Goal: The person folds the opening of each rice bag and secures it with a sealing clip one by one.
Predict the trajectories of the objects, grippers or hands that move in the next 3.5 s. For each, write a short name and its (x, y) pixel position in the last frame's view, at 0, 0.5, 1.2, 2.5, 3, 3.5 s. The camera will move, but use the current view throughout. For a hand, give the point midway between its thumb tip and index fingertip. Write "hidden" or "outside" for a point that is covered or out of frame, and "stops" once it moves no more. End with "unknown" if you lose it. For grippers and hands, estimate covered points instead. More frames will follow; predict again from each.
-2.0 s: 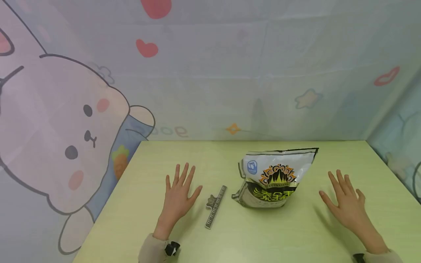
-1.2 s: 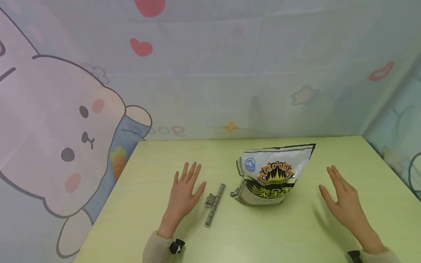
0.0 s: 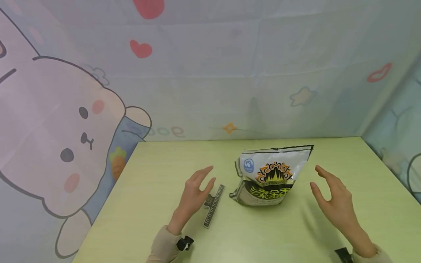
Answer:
left hand: (212, 171) (218, 170) (226, 168) (236, 166) stops
right hand: (306, 172) (297, 169) (277, 166) (254, 154) (250, 152) (249, 151)

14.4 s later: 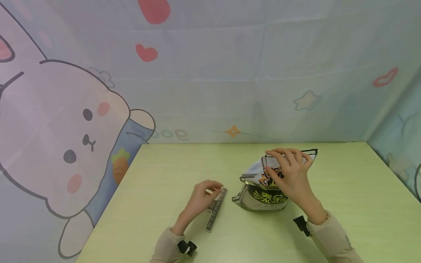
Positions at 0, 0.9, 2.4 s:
left hand: (220, 184) (209, 187) (209, 194)

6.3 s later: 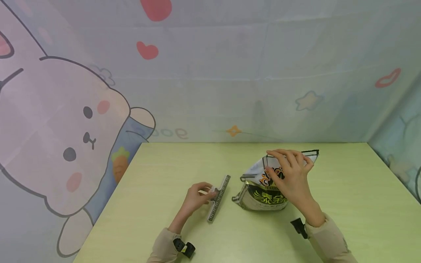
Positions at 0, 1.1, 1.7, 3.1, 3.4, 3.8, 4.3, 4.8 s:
long metal sealing clip: (218, 197) (222, 184) (226, 181) (231, 182) (233, 183) (235, 183) (236, 181) (240, 180)
left hand: (213, 187) (214, 179) (217, 175) (221, 177) (223, 178) (225, 177) (227, 176) (230, 173)

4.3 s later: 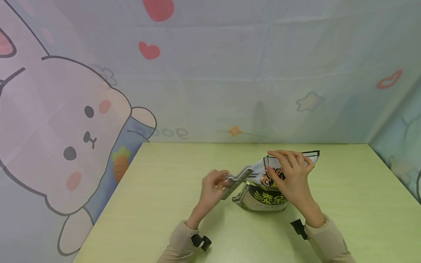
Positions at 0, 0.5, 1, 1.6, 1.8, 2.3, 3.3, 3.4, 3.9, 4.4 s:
long metal sealing clip: (237, 181) (240, 180) (243, 177) (247, 174) (248, 174) (250, 174) (256, 168) stops
left hand: (227, 176) (230, 174) (234, 171) (237, 168) (238, 167) (239, 167) (243, 161) stops

